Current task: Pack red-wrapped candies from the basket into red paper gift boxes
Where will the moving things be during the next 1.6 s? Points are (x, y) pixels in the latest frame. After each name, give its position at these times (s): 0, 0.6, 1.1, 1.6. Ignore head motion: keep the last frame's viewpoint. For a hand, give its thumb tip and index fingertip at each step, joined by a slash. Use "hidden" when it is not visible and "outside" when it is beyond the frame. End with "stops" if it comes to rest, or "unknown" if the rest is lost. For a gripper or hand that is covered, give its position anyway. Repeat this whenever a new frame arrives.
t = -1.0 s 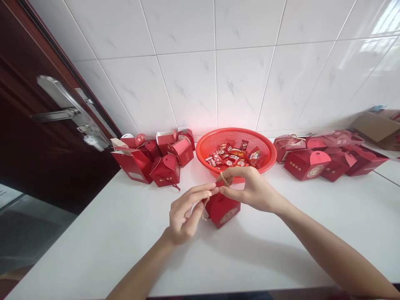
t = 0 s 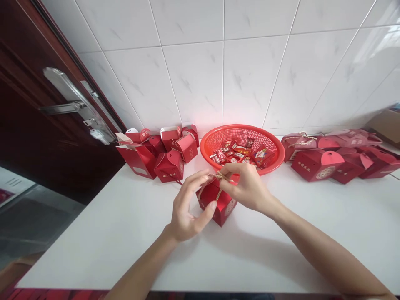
red gift box with gold rope handles: (218, 203) (237, 204) (233, 210) (231, 212)
left hand: (211, 201)/(209, 177) (234, 222)/(223, 176) (236, 225)/(226, 178) (234, 219)/(229, 182)
right hand: (224, 181)/(221, 185) (231, 181)/(232, 185) (224, 180)/(230, 186) (223, 203)/(225, 193)

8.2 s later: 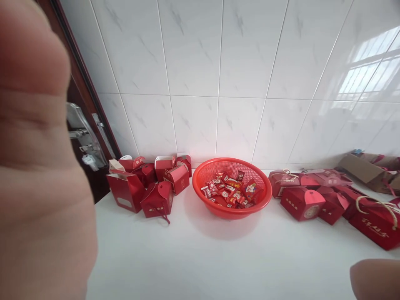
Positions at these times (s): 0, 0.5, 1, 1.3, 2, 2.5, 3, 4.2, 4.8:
red gift box with red cord handles: (157, 200) (157, 200) (157, 200) (157, 201) (191, 253) (197, 263) (196, 264) (202, 256) (202, 256)

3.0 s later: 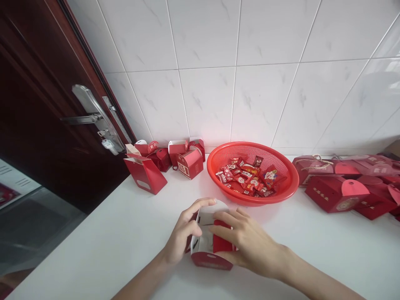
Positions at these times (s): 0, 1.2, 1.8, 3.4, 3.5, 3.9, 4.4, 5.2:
red gift box with red cord handles: (212, 242) (218, 235) stops
left hand: (200, 232)/(216, 205) (199, 215)/(211, 210) (202, 216)/(211, 206) (204, 202)/(210, 206) stops
right hand: (214, 256)/(211, 238) (244, 238)/(239, 230) (251, 207)/(245, 196) (232, 184)/(239, 177) (239, 195)/(242, 186) (240, 184)/(248, 180) (229, 167)/(233, 166) (232, 171)/(235, 169)

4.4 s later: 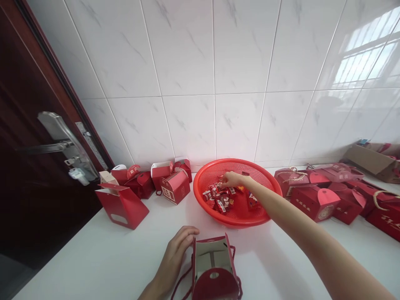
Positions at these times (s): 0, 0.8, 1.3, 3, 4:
left hand: (191, 233)/(199, 238) (193, 231)/(200, 237) (193, 231)/(200, 238) (210, 185)/(210, 184) (211, 184)/(210, 184)
right hand: (217, 187)/(221, 186) (220, 191)/(223, 188) (228, 204)/(226, 194) unknown

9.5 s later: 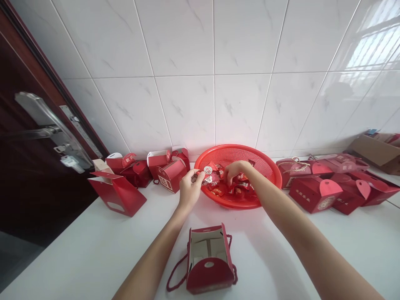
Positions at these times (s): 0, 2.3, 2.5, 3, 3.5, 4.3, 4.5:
right hand: (229, 190)/(227, 184) (228, 166)/(230, 166) (227, 166)/(232, 166) (226, 176)/(224, 172) (228, 175)/(231, 174) (225, 185)/(223, 178) (223, 180)/(223, 176)

